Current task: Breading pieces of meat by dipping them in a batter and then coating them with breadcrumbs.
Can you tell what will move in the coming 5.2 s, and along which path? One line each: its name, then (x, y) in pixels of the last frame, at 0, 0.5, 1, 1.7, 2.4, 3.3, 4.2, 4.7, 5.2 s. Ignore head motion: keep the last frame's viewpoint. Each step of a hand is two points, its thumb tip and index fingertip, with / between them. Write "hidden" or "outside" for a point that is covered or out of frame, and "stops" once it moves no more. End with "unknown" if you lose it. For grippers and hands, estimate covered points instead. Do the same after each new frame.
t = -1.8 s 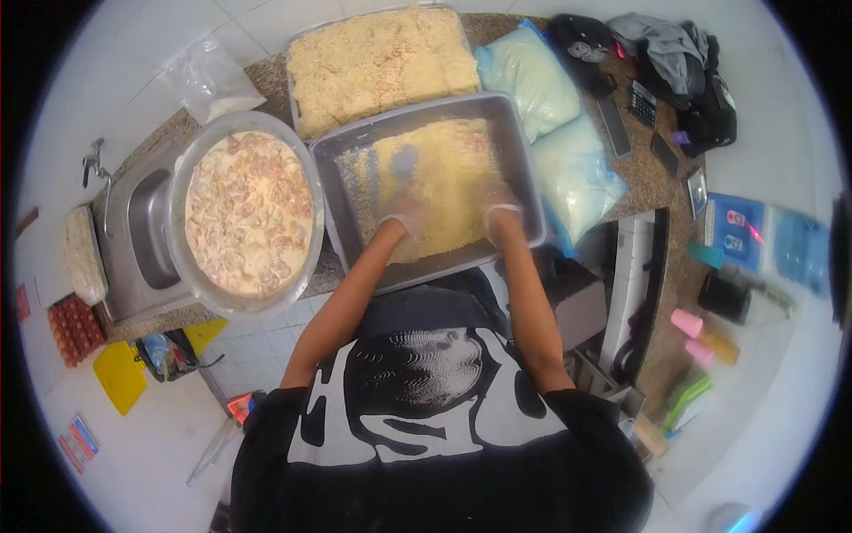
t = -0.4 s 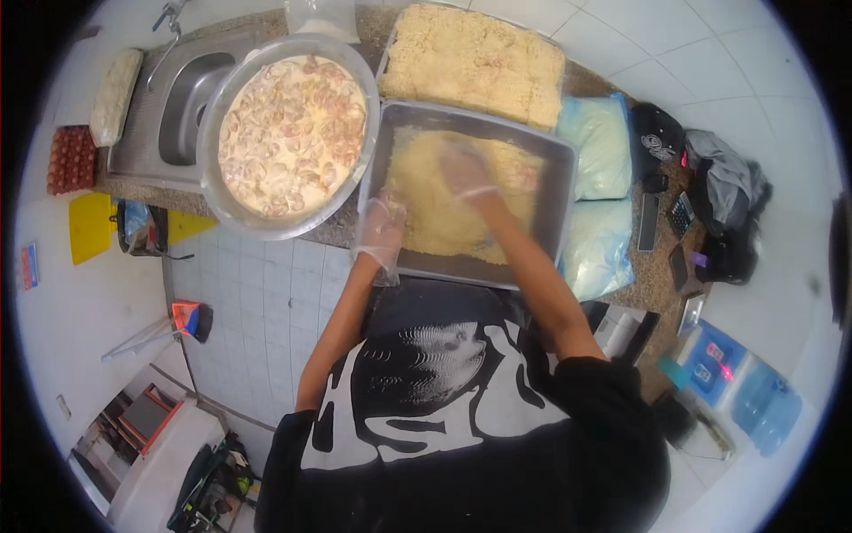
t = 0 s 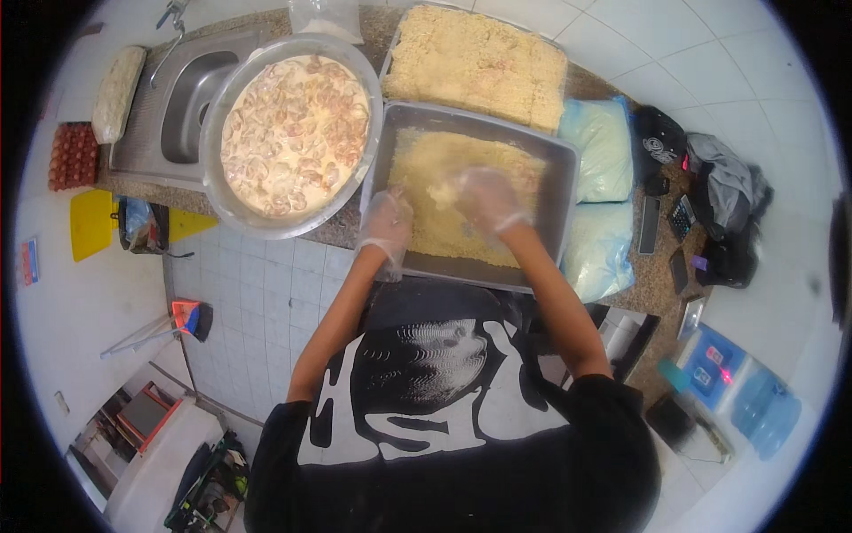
chicken piece: (447, 193) (445, 189) (453, 179) (465, 164) (495, 144) (444, 11) hidden hidden hidden
chicken piece: (524, 172) (524, 172) (524, 172) (524, 172) (524, 172) (524, 172) (524, 172) (525, 171) (424, 179)
left hand: (407, 207)/(403, 185) (417, 246)/(412, 228) (394, 214)/(397, 183) (397, 211)/(402, 188) (407, 214)/(411, 199) (412, 221)/(412, 203) (427, 225)/(417, 214) (432, 189)/(435, 168) (404, 174)/(401, 154)
right hand: (452, 203)/(456, 186) (456, 241)/(463, 238) (407, 169)/(414, 167) (453, 165)/(456, 163) (490, 152)/(486, 133) (429, 14)/(443, 12) (479, 239)/(486, 240) (507, 159)/(511, 164) (413, 189)/(408, 159)

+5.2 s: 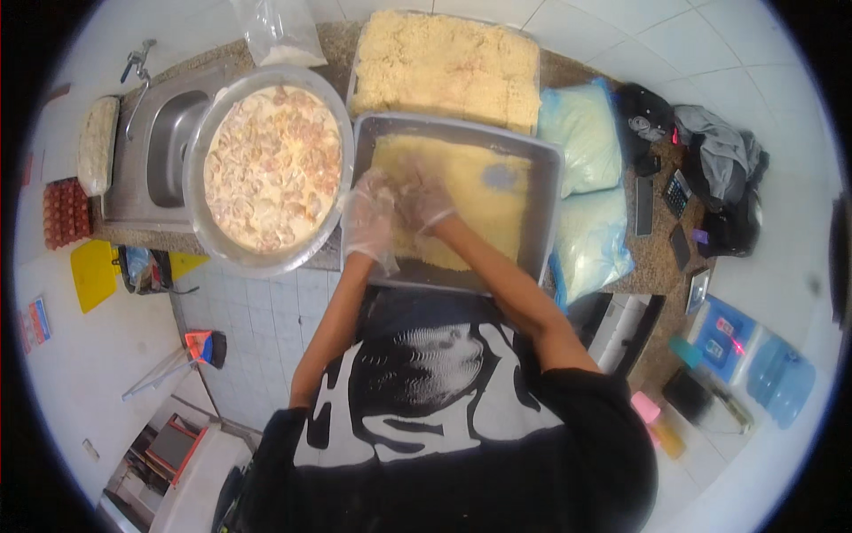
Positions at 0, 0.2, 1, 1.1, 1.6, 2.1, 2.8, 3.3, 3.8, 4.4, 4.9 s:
chicken piece: (406, 195) (425, 198) (425, 198) (425, 198) (425, 198) (425, 198) (425, 198) (428, 200) (446, 213) stops
left hand: (384, 195)/(379, 174) (387, 236)/(388, 225) (462, 184)/(472, 175) (454, 177)/(464, 165) (394, 168)/(396, 161) (405, 179)/(405, 174) (418, 171)/(422, 152) (396, 202)/(403, 173) (411, 245)/(411, 233) (460, 191)/(475, 184) (439, 164)/(446, 154)
right hand: (398, 205)/(388, 175) (475, 204)/(479, 192) (528, 219)/(515, 217) (513, 212)/(500, 214) (466, 171)/(473, 174) (472, 194)/(474, 196) (469, 200)/(483, 192) (449, 209)/(449, 182) (463, 242)/(464, 237) (513, 230)/(516, 212) (506, 221)/(502, 214)

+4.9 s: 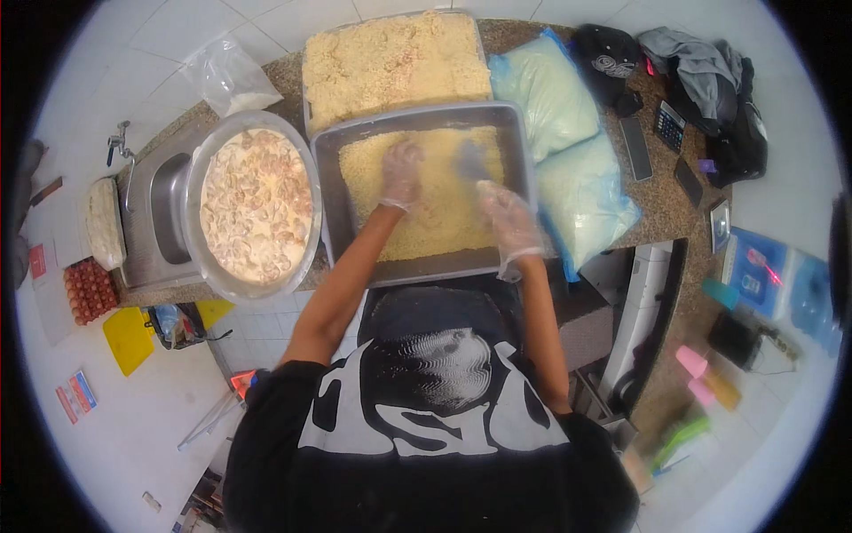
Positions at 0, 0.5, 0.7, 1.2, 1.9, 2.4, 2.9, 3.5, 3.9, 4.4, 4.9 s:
chicken piece: (421, 211) (421, 211) (398, 188) (329, 136) (325, 28) hidden hidden hidden hidden hidden hidden
left hand: (413, 157)/(417, 146) (372, 192)/(364, 178) (373, 210)/(364, 194) (376, 213)/(374, 201) (388, 226)/(386, 211) (382, 204)/(377, 182) (385, 186)/(377, 168) (463, 148)/(465, 136) (419, 204)/(415, 203) (396, 282)/(402, 280) (453, 267)/(440, 254)
right hand: (485, 196)/(483, 191) (401, 172)/(397, 168) (435, 174)/(430, 169) (429, 132)/(418, 100) (360, 43)/(353, 23) (369, 90)/(379, 84) (467, 157)/(471, 154) (450, 158)/(444, 160) (476, 220)/(476, 212) (509, 278)/(496, 265) (435, 185)/(447, 162)

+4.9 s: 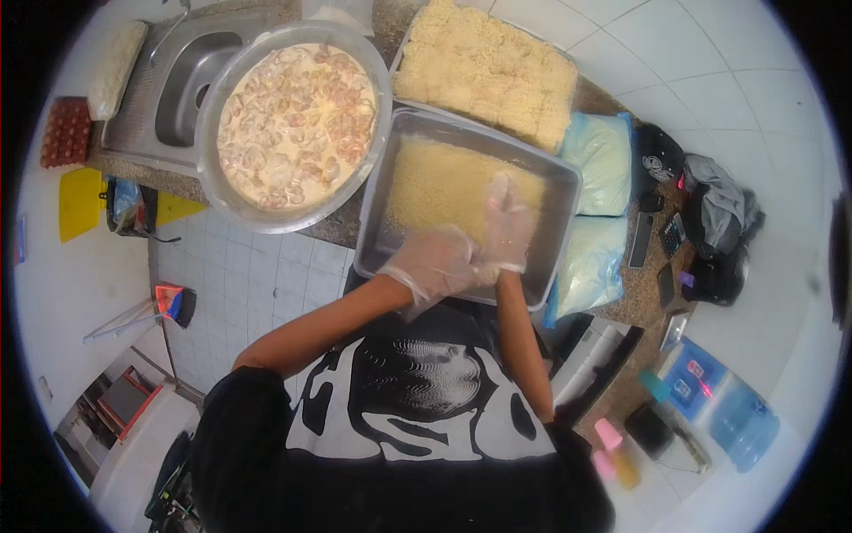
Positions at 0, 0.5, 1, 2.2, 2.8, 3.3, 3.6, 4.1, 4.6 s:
chicken piece: hidden hidden hidden hidden hidden (262, 91) (275, 84) (247, 77) (431, 208)
left hand: (479, 278)/(467, 260) (471, 182)/(453, 194) (476, 155)/(432, 117) (282, 100)/(276, 93) (300, 96)/(287, 94) (284, 86)/(276, 85) (288, 83)/(276, 78) (247, 83)/(238, 74) (426, 196)/(414, 184)
right hand: (486, 196)/(501, 181) (488, 204)/(485, 190) (450, 249)/(452, 245) (318, 78)/(329, 73) (312, 81)/(321, 68) (468, 238)/(481, 225) (486, 250)/(492, 234) (498, 256)/(504, 245) (524, 240)/(523, 229)

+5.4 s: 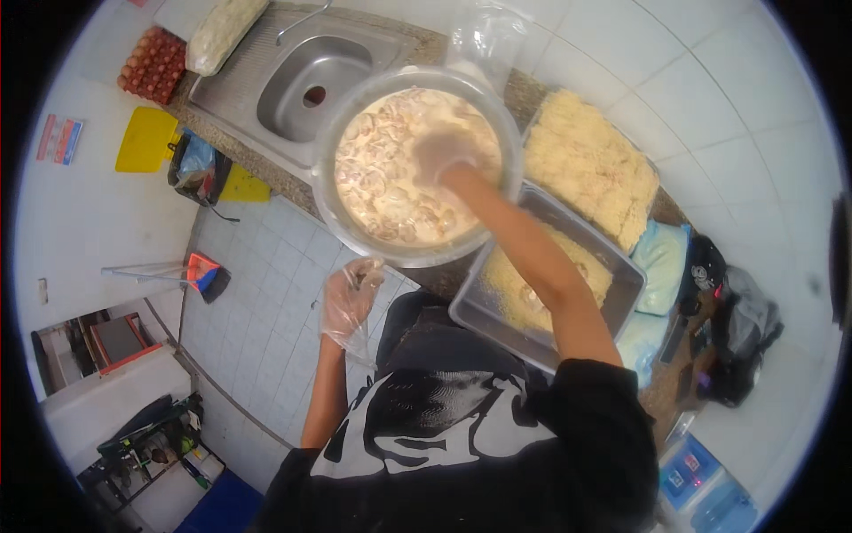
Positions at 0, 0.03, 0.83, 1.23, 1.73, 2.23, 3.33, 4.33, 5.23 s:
chicken piece: hidden hidden hidden hidden (442, 120) (492, 134) (599, 287) stops
chicken piece: hidden hidden hidden hidden (343, 152) (361, 152) (538, 266) (543, 258) (543, 258)
left hand: (378, 271)/(376, 262) (374, 266)/(373, 257) (387, 159)/(378, 146) (385, 134)/(377, 128) (358, 152)/(348, 140) (370, 151)/(363, 144) (540, 269)/(539, 259) (506, 322)/(506, 313) (491, 316)/(492, 303)
right hand: (428, 161)/(434, 158) (423, 166)/(430, 164) (440, 115)/(444, 111) (451, 109)/(461, 109) (435, 117)/(441, 112) (490, 130)/(488, 114) (575, 335)/(578, 329) (536, 337)/(538, 331) (546, 337)/(547, 322)

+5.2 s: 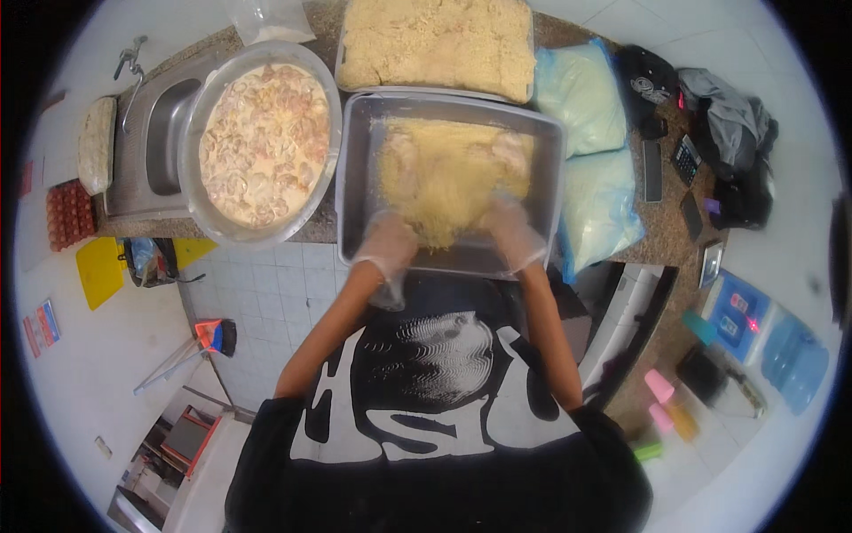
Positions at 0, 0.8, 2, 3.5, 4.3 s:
left hand: (409, 240)/(408, 225) (383, 230)/(383, 204) (426, 180)/(424, 153) (389, 214)/(388, 198) (423, 241)/(420, 235)
right hand: (477, 233)/(472, 215) (431, 147)/(433, 128) (483, 171)/(484, 157) (453, 132)/(456, 134) (451, 232)/(454, 227)

